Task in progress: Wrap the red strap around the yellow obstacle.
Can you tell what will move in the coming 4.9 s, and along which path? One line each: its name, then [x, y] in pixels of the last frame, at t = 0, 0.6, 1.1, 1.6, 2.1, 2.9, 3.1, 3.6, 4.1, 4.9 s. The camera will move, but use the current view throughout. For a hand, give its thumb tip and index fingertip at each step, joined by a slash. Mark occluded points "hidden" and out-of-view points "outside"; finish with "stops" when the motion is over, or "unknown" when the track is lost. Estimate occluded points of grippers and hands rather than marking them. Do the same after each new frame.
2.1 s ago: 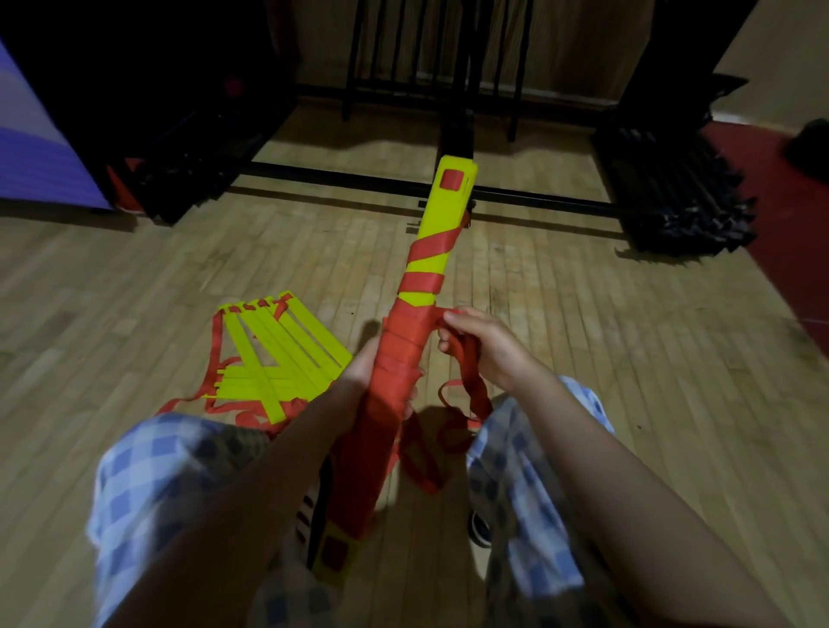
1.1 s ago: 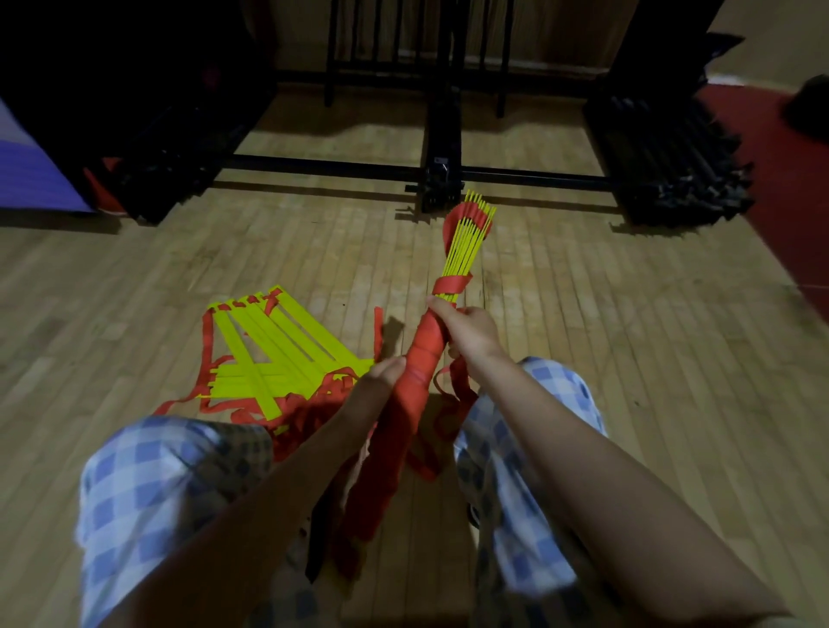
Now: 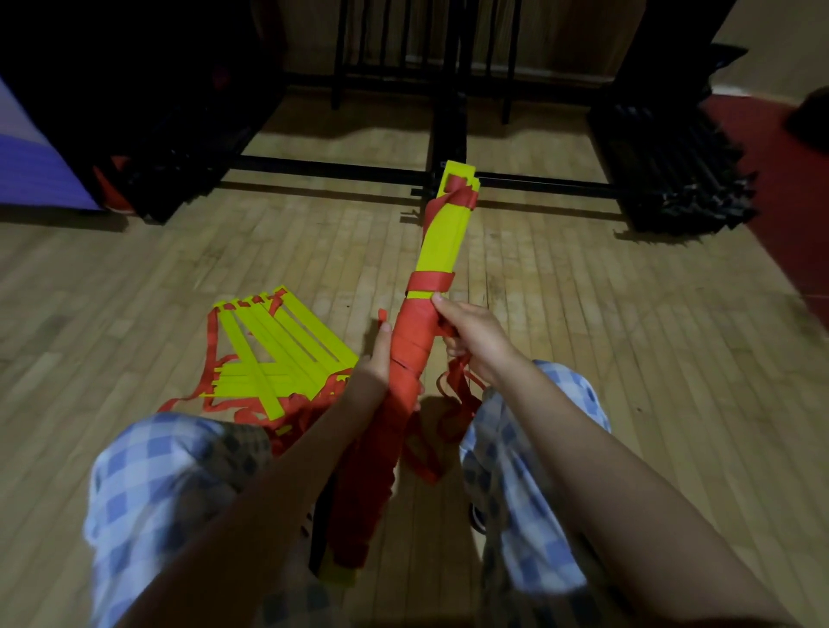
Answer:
bundle of yellow slats wrapped in red: [404, 363] [387, 366] [395, 380] [405, 393] [398, 386] [388, 399] [396, 400] [400, 387] [398, 380] [366, 378]
red strap: [453, 356] [454, 347] [456, 348] [456, 362] [456, 358] [448, 378] [450, 387] [449, 390] [451, 385] [433, 354]
left hand: [386, 322]/[423, 368] [385, 326]/[390, 372] unknown
right hand: [432, 296]/[444, 316] [428, 322]/[426, 329] [444, 301]/[447, 318] [417, 303]/[422, 321] [418, 304]/[427, 317] [419, 320]/[427, 333] [405, 316]/[417, 340] [421, 304]/[408, 320] [408, 303]/[414, 329] [412, 352]/[432, 376]

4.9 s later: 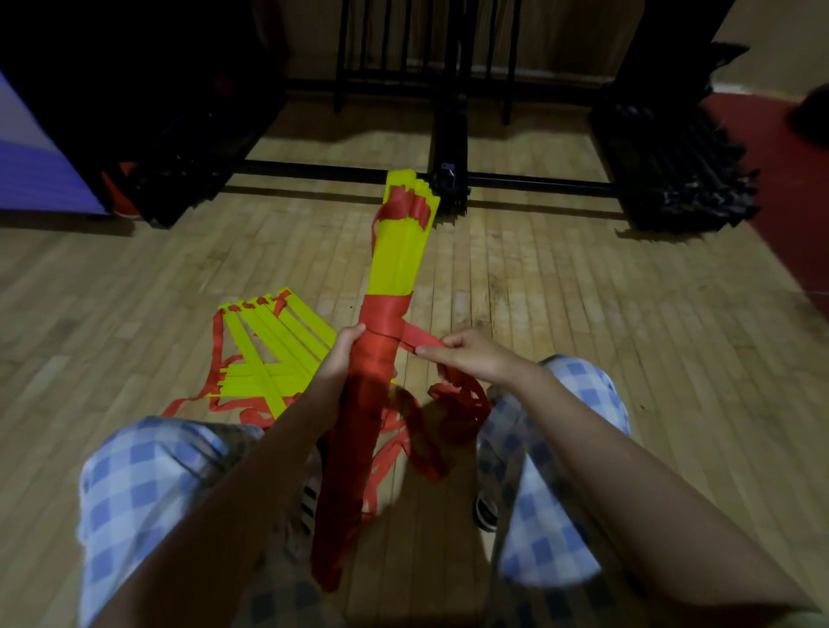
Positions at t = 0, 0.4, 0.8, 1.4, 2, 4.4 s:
bundle of yellow slats wrapped in red: [368, 373] [339, 373] [287, 358] [288, 366] [306, 362] [413, 395]
red strap: [434, 350] [424, 354] [434, 299] [459, 258] [485, 232] [466, 367]
left hand: [364, 323]/[392, 358] [328, 302]/[364, 333] [241, 282]/[286, 310] [250, 292]/[284, 324] [283, 282]/[319, 323] [398, 340]/[437, 380]
right hand: [413, 348]/[433, 371] [425, 366]/[448, 380] [478, 304]/[479, 313] [511, 241]/[527, 249] [526, 190]/[545, 196] [441, 295]/[439, 316]

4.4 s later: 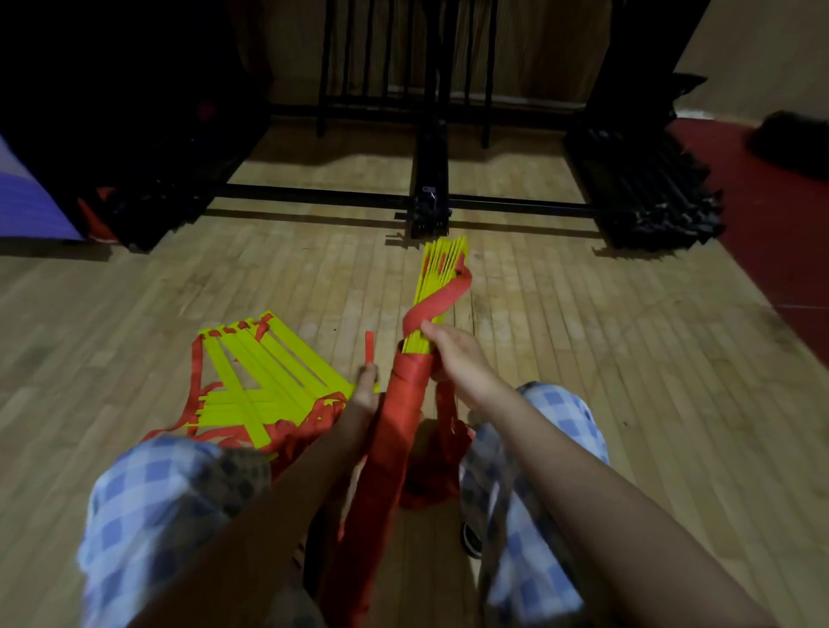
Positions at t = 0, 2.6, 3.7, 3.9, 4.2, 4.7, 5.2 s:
bundle of yellow slats wrapped in red: [394, 425] [364, 430] [382, 437] [374, 438] [379, 424] [389, 414] [372, 429]
red strap: [446, 395] [434, 385] [458, 351] [458, 353] [459, 355] [460, 362] [434, 351]
left hand: [378, 368]/[418, 408] [375, 391]/[394, 436] [379, 381]/[396, 410] [376, 366]/[390, 394] [377, 360]/[399, 387] [412, 368]/[418, 383] [364, 343]/[397, 377]
right hand: [420, 323]/[418, 345] [406, 349]/[413, 361] [446, 327]/[438, 338] [438, 330]/[431, 342] [444, 326]/[439, 340] [449, 323]/[448, 339] [433, 344]/[443, 359]

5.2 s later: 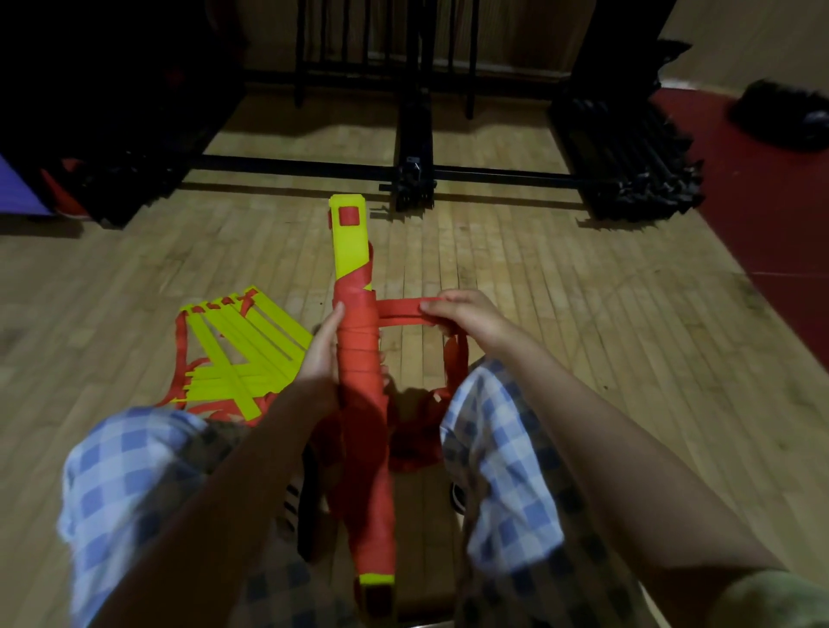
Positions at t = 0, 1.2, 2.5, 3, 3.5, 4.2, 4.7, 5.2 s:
bundle of yellow slats wrapped in red: [361, 388] [364, 381] [375, 383] [362, 390] [362, 383] [352, 389] [365, 393] [379, 397]
red strap: [421, 312] [431, 314] [439, 347] [432, 364] [418, 357] [421, 344] [428, 335] [427, 361]
left hand: [351, 305]/[385, 339] [366, 308]/[388, 343] [361, 308]/[409, 361] [353, 315]/[390, 365] [346, 326]/[385, 350] [348, 322]/[381, 376] unknown
right hand: [420, 305]/[430, 319] [421, 291]/[424, 303] [400, 285]/[422, 304] [384, 289]/[394, 319] [389, 286]/[396, 312] [387, 325]/[397, 335] [403, 294]/[412, 313] [396, 288]/[393, 309]

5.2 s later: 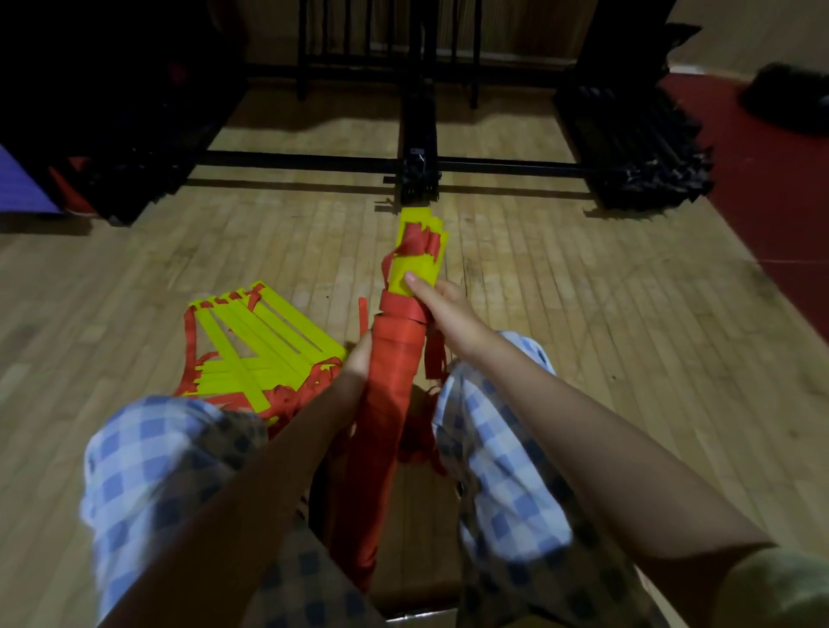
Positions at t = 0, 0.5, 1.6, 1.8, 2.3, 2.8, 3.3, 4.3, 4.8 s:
bundle of yellow slats wrapped in red: [387, 386] [375, 385] [391, 390] [393, 395] [374, 392] [360, 382] [340, 378] [343, 378] [373, 388]
red strap: [435, 350] [445, 341] [436, 346] [434, 347] [452, 352] [443, 333] [425, 299] [427, 292] [436, 369]
left hand: [390, 320]/[409, 348] [368, 307]/[407, 354] [367, 310]/[421, 350] [393, 324]/[436, 346] [382, 320]/[403, 371] [363, 319]/[383, 355] [345, 307]/[367, 352] [336, 307]/[357, 338] unknown
right hand: [403, 277]/[400, 299] [404, 285]/[410, 299] [412, 268]/[417, 295] [412, 267]/[414, 295] [412, 280]/[425, 299] [405, 300]/[424, 308] [426, 292]/[442, 306] [443, 295]/[434, 292] [392, 282]/[418, 314]

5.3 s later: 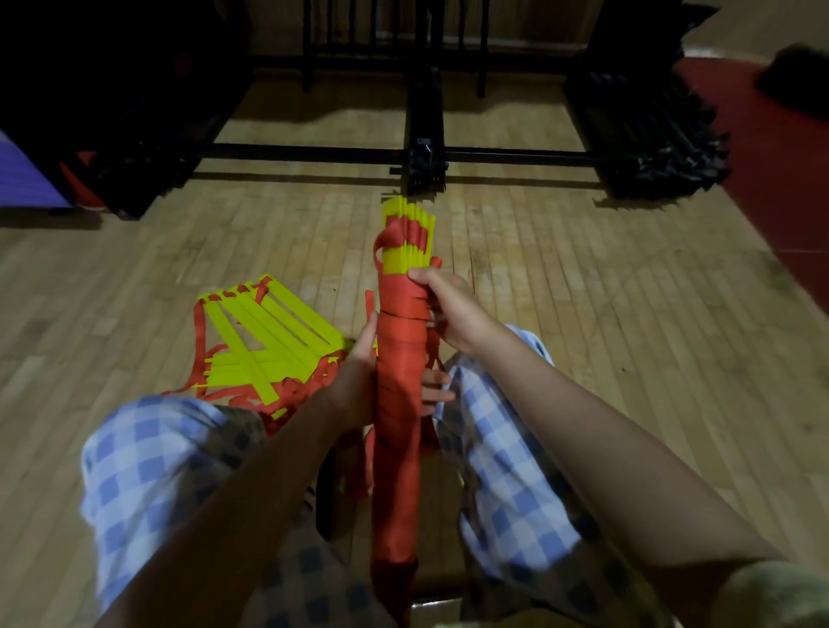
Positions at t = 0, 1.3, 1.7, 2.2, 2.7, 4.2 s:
bundle of yellow slats wrapped in red: [399, 388] [390, 384] [391, 374] [382, 380] [344, 381] [379, 380]
red strap: [435, 337] [446, 368] [441, 348] [455, 334] [436, 291] [472, 279]
left hand: [381, 312]/[434, 368] [379, 331]/[393, 361] [388, 311]/[412, 345] [389, 311]/[409, 369] [334, 297]/[360, 339] [392, 314]/[407, 340]
right hand: [404, 273]/[421, 286] [401, 275]/[410, 295] [416, 259]/[424, 281] [417, 264]/[426, 283] [442, 310]/[442, 314] [473, 273]/[478, 275]

